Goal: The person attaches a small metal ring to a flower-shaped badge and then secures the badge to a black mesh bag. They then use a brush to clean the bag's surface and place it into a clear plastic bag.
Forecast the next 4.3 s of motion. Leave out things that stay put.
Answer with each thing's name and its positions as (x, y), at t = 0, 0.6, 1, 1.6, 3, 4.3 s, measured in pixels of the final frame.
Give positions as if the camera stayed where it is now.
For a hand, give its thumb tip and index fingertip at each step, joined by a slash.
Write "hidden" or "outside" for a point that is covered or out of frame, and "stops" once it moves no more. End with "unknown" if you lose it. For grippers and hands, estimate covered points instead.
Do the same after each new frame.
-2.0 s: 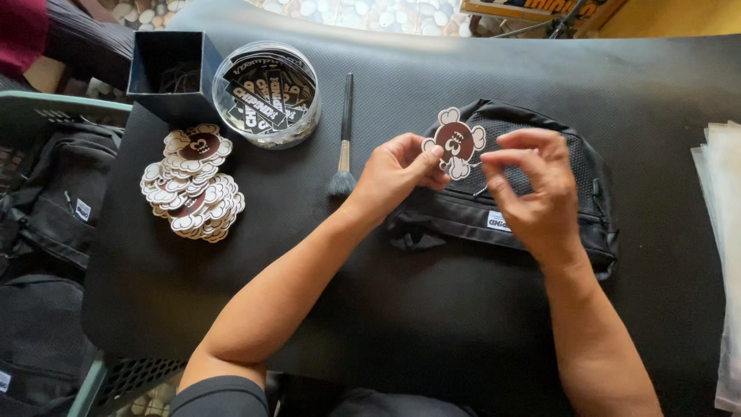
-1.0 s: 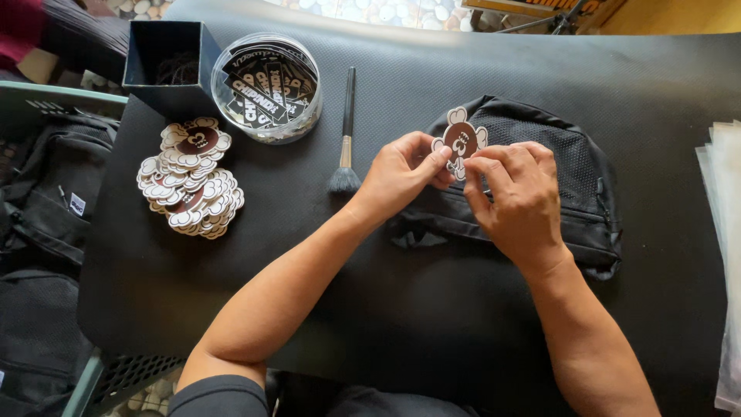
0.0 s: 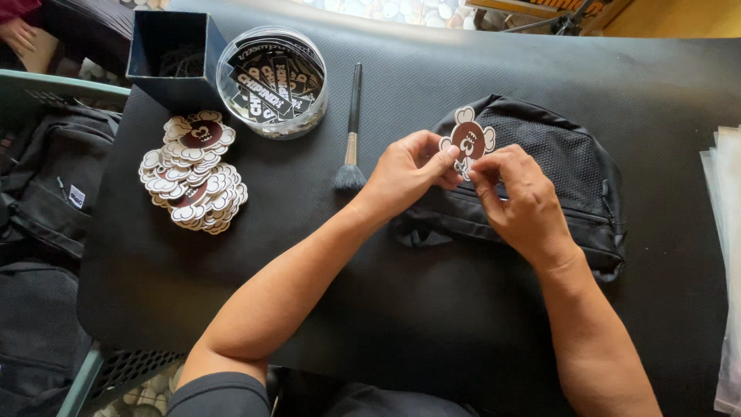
brown and white flower-shaped badge: (468, 141) (469, 142) (469, 143) (471, 148) (449, 178) (450, 177)
small metal ring: (468, 168) (468, 169) (466, 170) (465, 172) hidden (421, 215)
left hand: (454, 148)/(455, 150) (453, 150)/(455, 151) (455, 151)/(457, 152) (463, 174)/(466, 158) (426, 218)/(427, 206) (401, 218)/(397, 219)
right hand: (471, 171)/(473, 166) (472, 169)/(478, 167) (467, 169)/(475, 169) (467, 170)/(472, 168) (434, 213)/(440, 207) (435, 215)/(432, 208)

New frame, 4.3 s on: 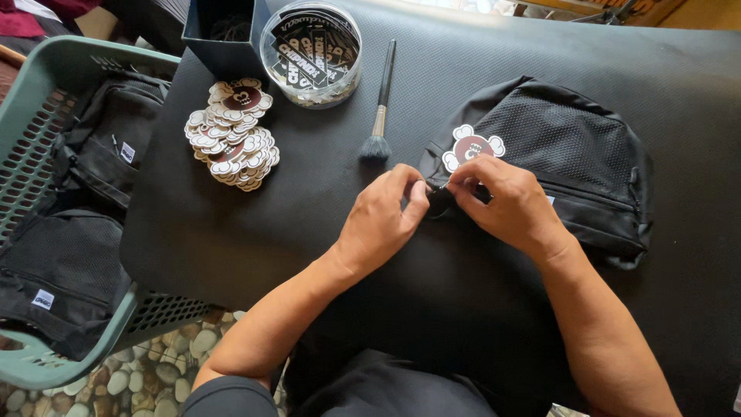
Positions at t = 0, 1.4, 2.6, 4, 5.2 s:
brown and white flower-shaped badge: (474, 152) (470, 151) (470, 150) (462, 150) (459, 161)
left hand: (422, 185)/(419, 187) (401, 191)/(409, 193) (401, 187)/(409, 189) (404, 181)/(412, 181) (441, 187)/(435, 188)
right hand: (456, 189)/(453, 181) (451, 192)/(450, 185) (452, 186)/(448, 186) (433, 196)/(437, 196) (481, 181)/(485, 173)

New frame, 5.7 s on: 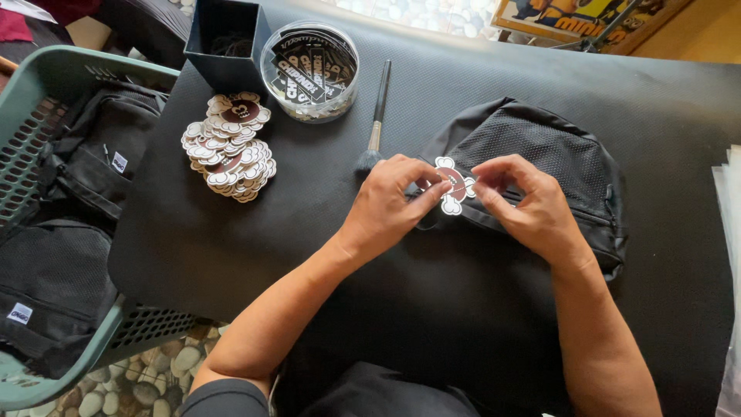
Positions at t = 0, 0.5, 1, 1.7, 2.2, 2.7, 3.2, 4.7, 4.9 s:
small metal ring: (456, 184) (464, 173) (471, 160) (474, 159) (469, 160) (467, 164) (469, 165) (469, 169) (469, 173)
left hand: (449, 187)/(444, 184) (461, 172)/(458, 165) (464, 175)/(466, 165) (471, 173)/(476, 162) (465, 170)/(469, 161) (466, 175)/(470, 170) (467, 175)/(470, 168) (467, 179)/(470, 179) (466, 181)/(469, 181)
right hand: (474, 192)/(473, 172) (475, 186)/(471, 172) (480, 172)/(478, 160) (475, 163)/(480, 153) (477, 167)/(477, 155) (471, 170)/(470, 154) (476, 172)/(474, 156) (474, 178)/(469, 154) (472, 180)/(466, 159)

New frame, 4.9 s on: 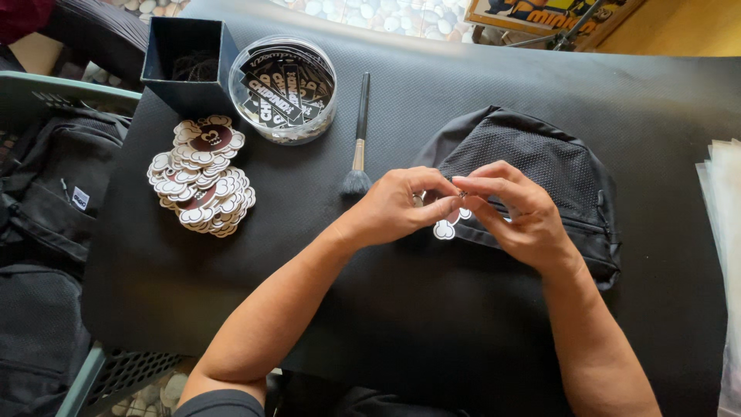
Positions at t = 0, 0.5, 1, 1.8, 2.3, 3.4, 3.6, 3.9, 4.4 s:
small metal ring: (461, 195) (463, 195) (466, 195) (462, 194) hidden (451, 203) (449, 204) (443, 207) (440, 208)
left hand: (459, 203)/(462, 202) (456, 212)/(458, 210) (461, 210)/(462, 196) (463, 201)/(461, 197) (456, 201)/(453, 199) (441, 210)/(438, 207) (436, 210)/(435, 211) (435, 210)/(432, 211) (431, 213)/(427, 214)
right hand: (465, 201)/(457, 181) (463, 206)/(460, 193) (474, 188)/(473, 184) (468, 194)/(468, 189) (465, 203)/(457, 201) (472, 213)/(464, 212) (473, 212)/(463, 208) (463, 223)/(447, 207) (448, 219)/(437, 193)

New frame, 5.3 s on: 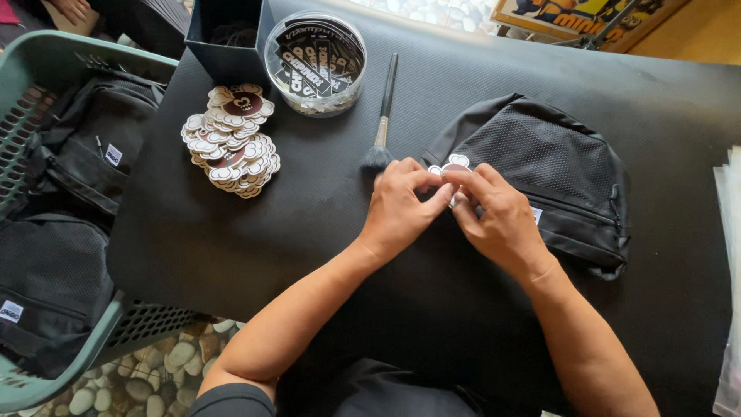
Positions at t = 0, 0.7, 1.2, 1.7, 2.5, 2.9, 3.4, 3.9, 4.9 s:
right hand: (457, 196)/(442, 176) (453, 193)/(440, 177) (452, 194)/(450, 171) (460, 191)/(454, 165) (457, 181)/(454, 170) (452, 199)/(448, 168) (451, 190)/(450, 184) (453, 192)/(449, 182) (451, 186)/(448, 179)

